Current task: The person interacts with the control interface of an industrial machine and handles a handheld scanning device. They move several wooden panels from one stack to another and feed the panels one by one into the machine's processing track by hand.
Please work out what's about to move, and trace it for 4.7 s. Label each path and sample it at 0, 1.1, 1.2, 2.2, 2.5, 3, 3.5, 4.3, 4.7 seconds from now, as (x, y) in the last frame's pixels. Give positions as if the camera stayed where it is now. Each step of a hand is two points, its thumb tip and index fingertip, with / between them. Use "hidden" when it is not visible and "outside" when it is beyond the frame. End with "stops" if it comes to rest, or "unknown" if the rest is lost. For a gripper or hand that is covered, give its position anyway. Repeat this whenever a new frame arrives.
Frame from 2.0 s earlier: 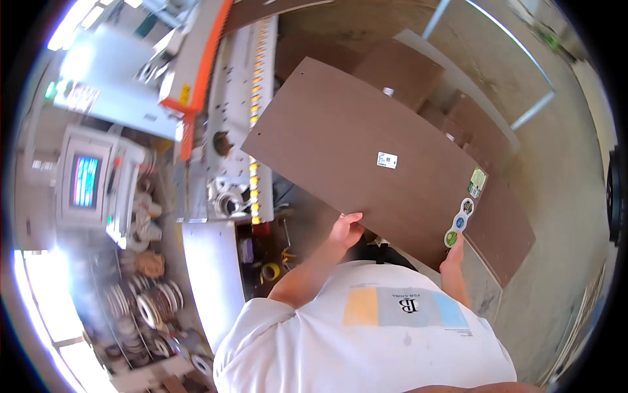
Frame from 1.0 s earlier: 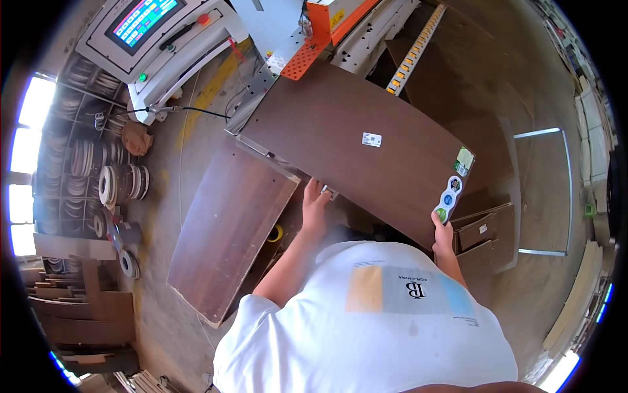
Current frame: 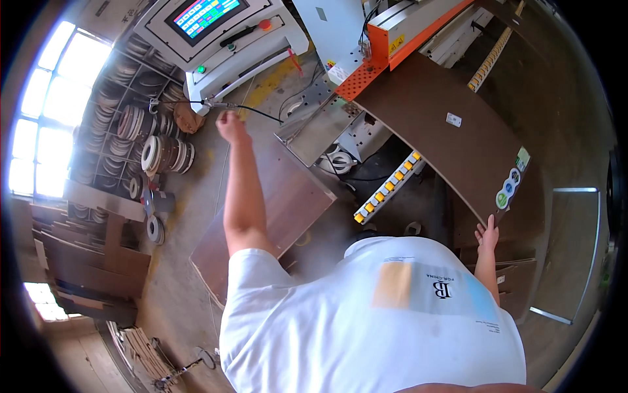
large brown panel with stickers: (446, 128) (504, 103) (504, 103) (504, 103) (504, 103) (504, 103) (504, 103) hidden hidden
metal air gun with black hose: (211, 103) (429, 209) (433, 214) (498, 214) (490, 244) (443, 201) (405, 271) (407, 230) (420, 230)
left hand: (231, 110)/(229, 109) (425, 209)/(425, 198) (429, 216)/(430, 205) (505, 220)/(505, 217) (488, 244)/(488, 242) (451, 211)/(449, 208) (405, 274)/(405, 267) (405, 236)/(401, 227) (415, 234)/(414, 227)
right hand: (492, 215)/(489, 217) (428, 307)/(421, 311) (423, 314)/(417, 318) (369, 324)/(367, 323) (371, 322)/(369, 321) (390, 320)/(388, 318) (438, 305)/(432, 304) (422, 282)/(417, 284) (382, 331)/(382, 330)

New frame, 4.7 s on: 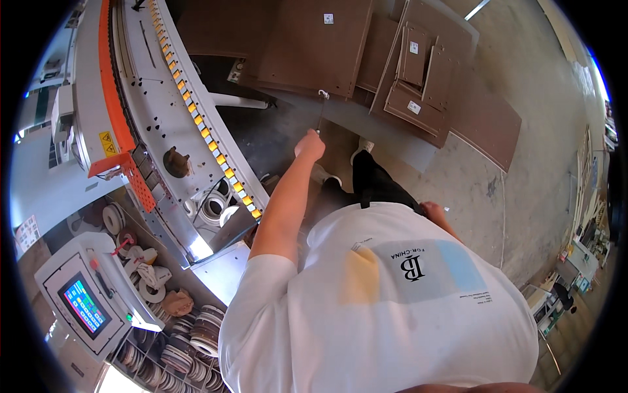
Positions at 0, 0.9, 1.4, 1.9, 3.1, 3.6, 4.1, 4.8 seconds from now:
metal air gun with black hose: (317, 133) (311, 125) (272, 198) (229, 283) (154, 309) (146, 320) (151, 324) (158, 314)
left hand: (317, 142)/(311, 139) (312, 132)/(308, 131) (280, 206)/(274, 207) (242, 290)/(231, 288) (158, 309)/(152, 308) (144, 318)/(138, 318) (148, 318)/(147, 317) (152, 306)/(156, 312)
right hand: (418, 203)/(418, 202) (415, 202)/(414, 200) (397, 168)/(397, 171) (367, 207)/(366, 205) (377, 204)/(376, 200) (377, 197)/(375, 193) (367, 200)/(367, 195) (363, 199)/(362, 193)

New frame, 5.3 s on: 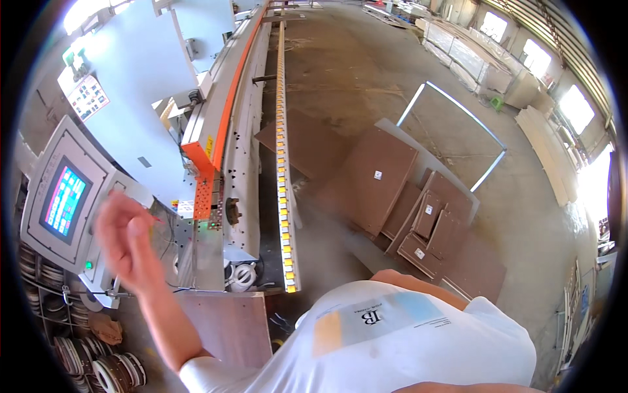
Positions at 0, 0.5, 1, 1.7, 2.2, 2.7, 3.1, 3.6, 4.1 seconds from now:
small brown labeled panel: (420, 253) (420, 253) (420, 253) (420, 253) (420, 253) (420, 253) (416, 261) (409, 261) (404, 260)
right hand: (377, 293)/(376, 290) (371, 278)/(368, 274) (379, 247)/(375, 247) (386, 296)/(380, 294) (401, 295)/(399, 294) (430, 283)/(427, 282) (430, 273)/(438, 274) (422, 279)/(424, 282) (416, 289)/(412, 292)

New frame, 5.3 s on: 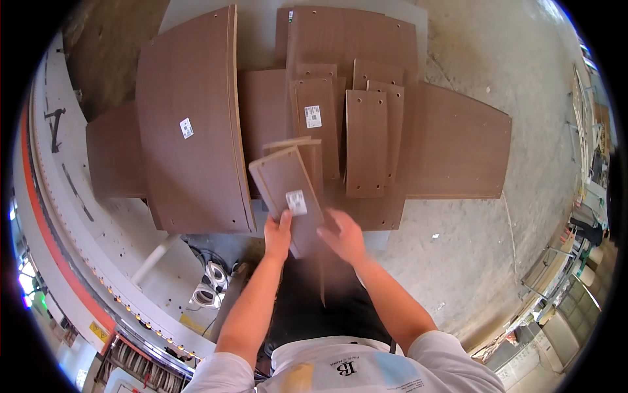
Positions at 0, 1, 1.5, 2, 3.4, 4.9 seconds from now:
stack of small brown panels: (292, 195) (300, 170) (292, 185) (373, 135) (351, 224) (228, 388)
small brown labeled panel: (290, 201) (293, 170) (289, 196) (375, 134) (342, 250) outside
left hand: (288, 211)/(285, 207) (290, 191)/(284, 184) (293, 214)/(288, 205) (366, 151)/(348, 133) (324, 240)/(323, 221) outside/(238, 388)
right hand: (322, 232)/(329, 210) (303, 199)/(328, 187) (305, 216)/(329, 190) (385, 149)/(399, 141) (377, 226)/(370, 235) (223, 389)/(222, 376)

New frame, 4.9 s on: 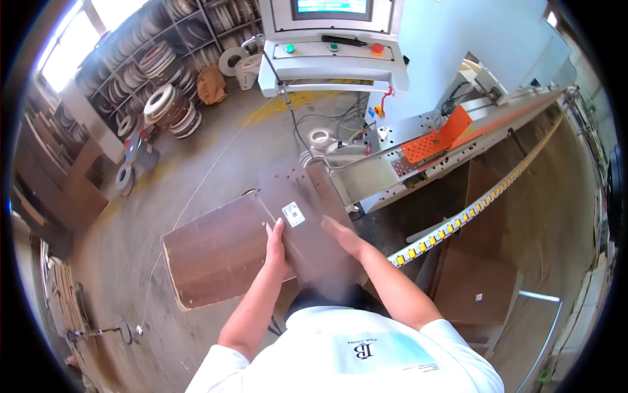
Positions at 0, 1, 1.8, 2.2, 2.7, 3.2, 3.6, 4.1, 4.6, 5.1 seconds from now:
small brown labeled panel: (294, 218) (403, 272) (536, 306) (536, 238) (542, 219) (480, 209) (485, 200) (493, 184) (480, 164) (484, 153)
left hand: (281, 219)/(285, 218) (323, 255)/(301, 230) (404, 256)/(411, 231) (424, 240)/(427, 233) (438, 239)/(432, 236) (378, 233)/(377, 238) (374, 223)/(374, 225) (381, 219)/(369, 210) (391, 216)/(371, 205) (417, 203)/(396, 192)
right hand: (324, 223)/(321, 217) (400, 257)/(403, 244) (431, 281)/(434, 270) (477, 252)/(480, 246) (459, 234)/(455, 226) (449, 276)/(450, 273) (440, 284)/(435, 288) (438, 279)/(435, 286) (453, 279)/(450, 284) (457, 268)/(456, 273)

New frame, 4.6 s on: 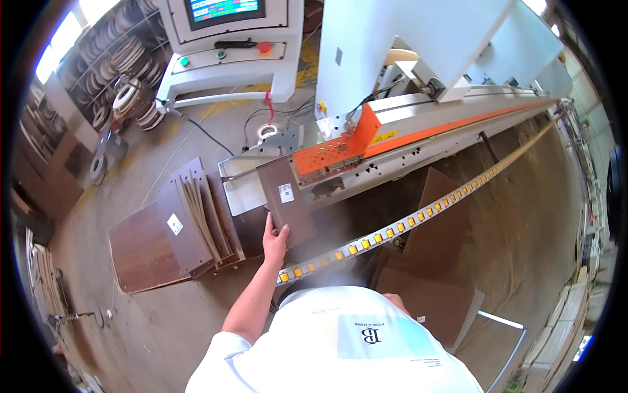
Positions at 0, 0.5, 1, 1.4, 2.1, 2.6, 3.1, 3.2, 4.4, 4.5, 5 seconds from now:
small brown labeled panel: (286, 199) (334, 174) (380, 168) (487, 147) stops
small brown labeled panel: (182, 225) (182, 225) (182, 225) (182, 225) (172, 238) (276, 220) (315, 194) (326, 191) (402, 186) stops
small brown labeled panel: hidden hidden hidden hidden hidden (189, 232) (189, 232) (189, 232) (193, 228) (194, 228) (215, 227)
left hand: (289, 226)/(271, 212) (321, 214)/(302, 199) (365, 193)/(349, 179) (322, 200)/(319, 191) (186, 243)/(164, 240) (271, 220)/(257, 209) (308, 203)/(295, 189) (316, 199)/(302, 184) (196, 238)/(174, 241) (192, 241)/(181, 248) (206, 242)/(202, 239)
right hand: (379, 296)/(377, 301) (383, 286)/(383, 291) (392, 291)/(390, 297) (382, 278)/(382, 283) (365, 274)/(367, 277) (369, 279)/(370, 282) (384, 290)/(383, 293) (385, 291)/(383, 295) (371, 274)/(371, 276) (368, 272)/(369, 274) (367, 283)/(368, 284)

